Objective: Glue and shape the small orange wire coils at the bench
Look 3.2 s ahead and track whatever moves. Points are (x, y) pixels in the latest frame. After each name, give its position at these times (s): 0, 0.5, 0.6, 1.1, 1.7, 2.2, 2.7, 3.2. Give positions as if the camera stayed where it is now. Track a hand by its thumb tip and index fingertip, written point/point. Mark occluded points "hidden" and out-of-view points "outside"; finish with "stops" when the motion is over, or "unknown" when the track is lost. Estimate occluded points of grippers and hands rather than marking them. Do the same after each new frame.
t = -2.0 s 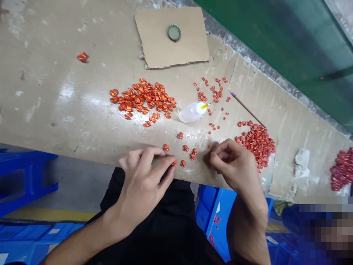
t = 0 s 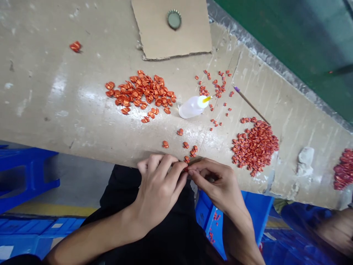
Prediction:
small orange wire coil: (165, 144) (165, 144) (165, 144) (165, 144) (165, 144) (166, 146) (178, 153) (180, 153)
left hand: (184, 171)/(185, 169) (184, 171)/(185, 169) (184, 171)/(185, 169) (186, 170)/(188, 169) (165, 154)/(168, 147) (164, 150)/(166, 145) (176, 155)/(179, 152) (177, 155)/(180, 153)
right hand: (189, 169)/(186, 173) (188, 169)/(188, 171) (187, 168)/(188, 171) (212, 138)/(213, 136) (206, 142)/(204, 141) (204, 144)/(202, 146) (187, 158)/(184, 160) (182, 153)/(183, 155)

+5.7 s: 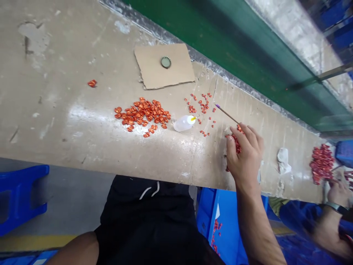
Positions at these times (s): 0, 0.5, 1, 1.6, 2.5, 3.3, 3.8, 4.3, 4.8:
translucent glue bottle with yellow nozzle: (184, 123) (184, 123) (184, 135) (177, 135) (190, 155) (204, 170) (212, 159) (208, 149) (215, 134)
small orange wire coil: hidden hidden hidden (158, 135) (158, 135) (159, 156) (182, 161) (182, 158) (182, 158)
right hand: (228, 138)/(228, 128) (183, 105)/(182, 113) (167, 129)/(167, 121) (169, 134)/(165, 132) (182, 153)/(175, 139) (194, 171)/(202, 161) (202, 161)/(205, 155) (203, 153)/(215, 146) (210, 133)/(215, 126)

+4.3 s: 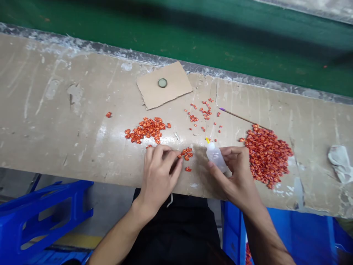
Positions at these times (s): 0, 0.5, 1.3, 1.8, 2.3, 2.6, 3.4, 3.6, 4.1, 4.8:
translucent glue bottle with yellow nozzle: (217, 158) (221, 141) (234, 142) (207, 165) (202, 165) (203, 164) (215, 152) (213, 153) (208, 153) (209, 156)
small orange wire coil: (188, 169) (188, 169) (188, 169) (177, 168) (177, 167) (177, 168) (183, 171) stops
left hand: (178, 160)/(181, 155) (177, 158)/(181, 156) (175, 163)/(177, 165) (175, 169)/(177, 166) (176, 169)/(178, 167) (176, 168)/(178, 167) (178, 161)/(181, 157) (179, 158)/(181, 156) (181, 159)/(180, 159) (180, 158)/(179, 159)
right hand: (210, 163)/(221, 155) (211, 142)/(217, 134) (225, 141)/(219, 136) (192, 165)/(198, 160) (184, 166)/(192, 160) (187, 165)/(194, 160) (203, 148)/(205, 151) (199, 150)/(203, 151) (194, 150)/(199, 151) (195, 152)/(201, 151)

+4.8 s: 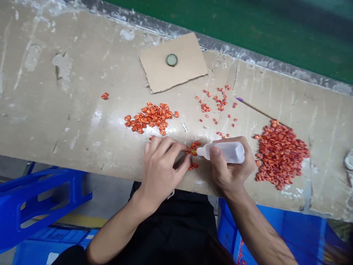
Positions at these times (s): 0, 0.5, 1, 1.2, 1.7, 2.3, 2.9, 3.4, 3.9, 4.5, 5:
translucent glue bottle with yellow nozzle: (223, 152) (234, 150) (232, 153) (230, 153) (230, 153) (229, 153) (240, 163) (229, 165) (228, 164) (246, 156) (239, 154)
left hand: (187, 152)/(186, 153) (184, 152)/(185, 151) (185, 153)/(192, 148) (186, 153)/(194, 150) (191, 154)/(194, 154) (191, 155)/(195, 153) (189, 165)/(194, 158) (191, 167)/(194, 164) (193, 166)/(195, 165) (192, 161)/(196, 154) (193, 159)/(199, 151)
right hand: (207, 147)/(214, 147) (221, 145)/(222, 145) (215, 145)/(221, 149) (212, 145)/(219, 149) (212, 146)/(218, 149) (213, 147)/(217, 149) (223, 157)/(225, 157) (209, 159)/(217, 159) (209, 159)/(218, 161) (235, 147)/(234, 151) (227, 144)/(229, 150)

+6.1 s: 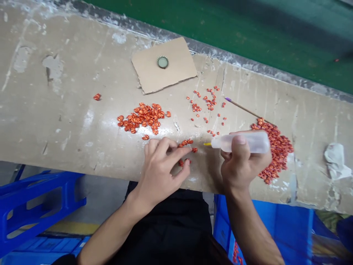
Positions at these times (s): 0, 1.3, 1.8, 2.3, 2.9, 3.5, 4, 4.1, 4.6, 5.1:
translucent glue bottle with yellow nozzle: (243, 143) (216, 138) (216, 140) (224, 139) (222, 139) (221, 139) (237, 131) (232, 124) (121, 146) (117, 146)
left hand: (184, 157)/(192, 150) (179, 145)/(182, 142) (180, 144)/(181, 143) (179, 143)/(181, 142) (181, 145)/(187, 139) (185, 145)/(190, 141) (184, 144)/(187, 140) (189, 149)/(190, 140) (136, 151)/(125, 128) unknown
right hand: (234, 135)/(226, 139) (203, 132)/(207, 138) (203, 133)/(207, 137) (213, 130)/(215, 138) (210, 131)/(213, 139) (209, 131)/(214, 139) (228, 126)/(235, 124) (222, 133)/(238, 126) (217, 136)/(221, 135) (220, 131)/(221, 133)

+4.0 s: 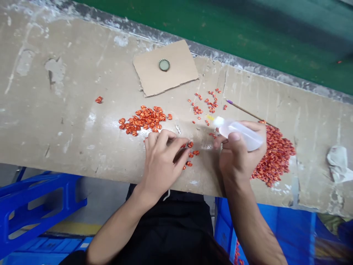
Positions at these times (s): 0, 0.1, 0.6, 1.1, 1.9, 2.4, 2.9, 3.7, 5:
translucent glue bottle with yellow nozzle: (239, 135) (234, 128) (123, 149) (119, 150) (114, 150) stops
small orange wire coil: (184, 167) (184, 167) (184, 167) (184, 167) (183, 166) (188, 174) (196, 178) stops
left hand: (186, 147)/(188, 143) (191, 152)/(192, 143) (138, 155)/(127, 133) unknown
right hand: (230, 130)/(238, 128) (224, 138)/(241, 130) (219, 140)/(223, 139) (222, 134)/(223, 136) (216, 154)/(211, 155) (212, 157)/(210, 159) (214, 165)/(215, 161) (216, 172)/(210, 164) (200, 178)/(199, 179)

